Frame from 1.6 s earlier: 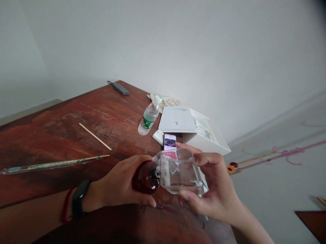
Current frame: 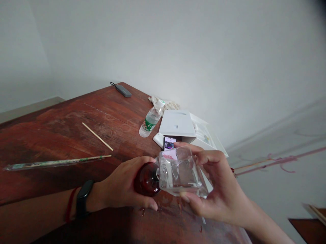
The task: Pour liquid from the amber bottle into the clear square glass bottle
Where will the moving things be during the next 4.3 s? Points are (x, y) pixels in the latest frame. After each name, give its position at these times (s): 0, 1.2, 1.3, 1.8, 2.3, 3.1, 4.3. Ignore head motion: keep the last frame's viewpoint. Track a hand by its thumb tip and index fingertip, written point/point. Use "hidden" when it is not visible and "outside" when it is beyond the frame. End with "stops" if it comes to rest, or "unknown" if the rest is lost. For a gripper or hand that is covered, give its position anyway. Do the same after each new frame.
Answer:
clear square bottle: (180, 172) (178, 170) (178, 170) (177, 168) (176, 167) (175, 166) (173, 166)
right hand: (178, 195)/(190, 164) (177, 194)/(191, 163) (177, 194)/(191, 162) (175, 188)/(189, 160) (175, 187)/(187, 159) (175, 186)/(179, 150) (174, 185)/(170, 143)

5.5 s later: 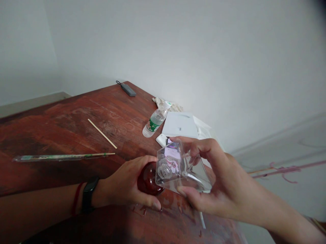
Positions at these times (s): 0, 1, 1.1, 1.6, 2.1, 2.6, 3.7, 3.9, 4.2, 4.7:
amber round bottle: (150, 179) (152, 178) (152, 178) (153, 179) (151, 182) (149, 189) (153, 187) stops
clear square bottle: (179, 167) (188, 176) (188, 179) (184, 187) (187, 183) (180, 181) (175, 174) stops
left hand: (159, 213)/(161, 165) (161, 211)/(160, 164) (161, 210)/(159, 164) (156, 210)/(154, 164) (145, 218)/(150, 166) (146, 225)/(151, 172) (137, 227)/(159, 168) (135, 210)/(159, 167) (141, 174)/(161, 166) (154, 162)/(150, 159)
right hand: (179, 185)/(177, 145) (184, 195)/(204, 170) (184, 201)/(202, 168) (178, 210)/(182, 161) (193, 198)/(184, 166) (182, 197)/(179, 165) (174, 188)/(178, 165) (174, 188)/(179, 167) (170, 189)/(178, 167) (175, 188)/(183, 173)

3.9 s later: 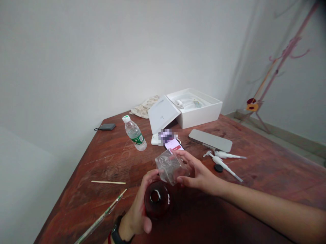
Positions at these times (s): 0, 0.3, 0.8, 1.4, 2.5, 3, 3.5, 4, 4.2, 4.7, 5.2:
clear square bottle: (173, 167) (172, 168) (171, 167) (168, 168) (159, 168) (157, 169) (139, 156) (141, 159) stops
left hand: (141, 239)/(158, 173) (130, 203)/(157, 172) (148, 174)/(149, 172) (154, 178)/(147, 170) (150, 178)/(146, 162) (151, 179)/(145, 162) (139, 167)/(126, 156) (142, 168)/(131, 156) (142, 169)/(133, 156) (143, 170)/(134, 158) (142, 170)/(135, 157)
right hand: (177, 182)/(173, 157) (176, 184)/(173, 159) (176, 181)/(180, 160) (171, 183)/(185, 171) (162, 184)/(174, 172) (163, 185)/(173, 171) (172, 170)/(174, 168) (176, 186)/(179, 190) (177, 184)/(178, 188) (176, 186)/(177, 191) (176, 186)/(178, 192)

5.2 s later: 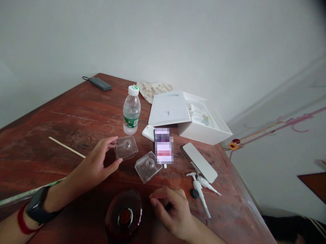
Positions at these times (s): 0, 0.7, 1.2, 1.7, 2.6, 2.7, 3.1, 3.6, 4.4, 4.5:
amber round bottle: (124, 216) (124, 216) (124, 216) (124, 216) (124, 216) (124, 216) (124, 216) (123, 215) (132, 200) (135, 206)
left hand: (120, 158)/(118, 139) (120, 156)/(118, 138) (120, 157)/(116, 138) (119, 156)/(115, 135) (116, 179)/(121, 177) (114, 183)/(121, 179) outside/(131, 187) outside/(135, 192) outside/(136, 193) outside/(139, 197)
right hand: (152, 200)/(150, 204) (148, 214)/(143, 214) (147, 211)/(145, 216) (148, 207)/(145, 215) (148, 224)/(144, 205) (148, 223)/(144, 204) (144, 214)/(142, 210) (143, 212)/(142, 213) outside/(139, 185) outside/(137, 187)

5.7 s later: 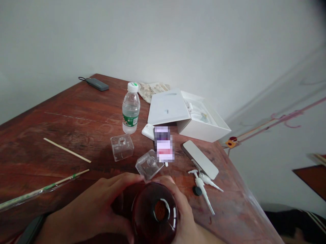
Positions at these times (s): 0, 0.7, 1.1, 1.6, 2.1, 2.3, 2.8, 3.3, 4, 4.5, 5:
amber round bottle: (155, 213) (159, 210) (159, 206) (160, 206) (168, 199) (164, 197) (164, 197) (164, 203) (161, 202) stops
clear square bottle: (150, 165) (150, 165) (150, 165) (149, 165) (149, 165) (148, 164) (148, 163) (145, 166) (140, 174) stops
left hand: (139, 242)/(147, 186) (132, 180)/(127, 179) (127, 186)/(144, 175) (134, 200)/(154, 184) (131, 200)/(150, 182) (132, 196)/(150, 180) (129, 192)/(143, 168) (129, 185)/(140, 163) (131, 190)/(134, 160) (132, 187)/(138, 165) (133, 187)/(137, 160)
right hand: outside/(150, 191) outside/(154, 185) outside/(153, 184) (157, 236)/(152, 184) (149, 239)/(162, 173) (156, 242)/(159, 174) (161, 238)/(159, 176) (153, 235)/(157, 179) (157, 228)/(154, 183) stops

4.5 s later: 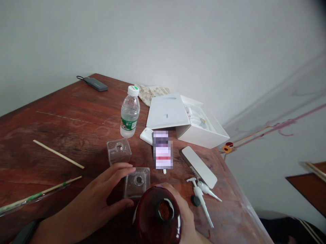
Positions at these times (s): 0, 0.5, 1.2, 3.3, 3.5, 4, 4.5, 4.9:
amber round bottle: (158, 216) (158, 215) (157, 208) (157, 194) (157, 194) (158, 193) (158, 196) (158, 198)
clear square bottle: (137, 182) (136, 182) (123, 178) (115, 183) (112, 184) (114, 186) (114, 187) (117, 187)
left hand: (128, 197)/(135, 173) (128, 196)/(135, 167) (115, 192)/(115, 164) (106, 199)/(115, 184) (107, 198)/(112, 175) (107, 196)/(121, 178) (109, 197)/(123, 172) (109, 193)/(128, 171)
right hand: outside/(154, 192) outside/(153, 193) outside/(156, 186) (148, 218)/(159, 175) (148, 221)/(158, 176) (148, 221)/(159, 176) (148, 227)/(159, 177) (149, 228)/(159, 178)

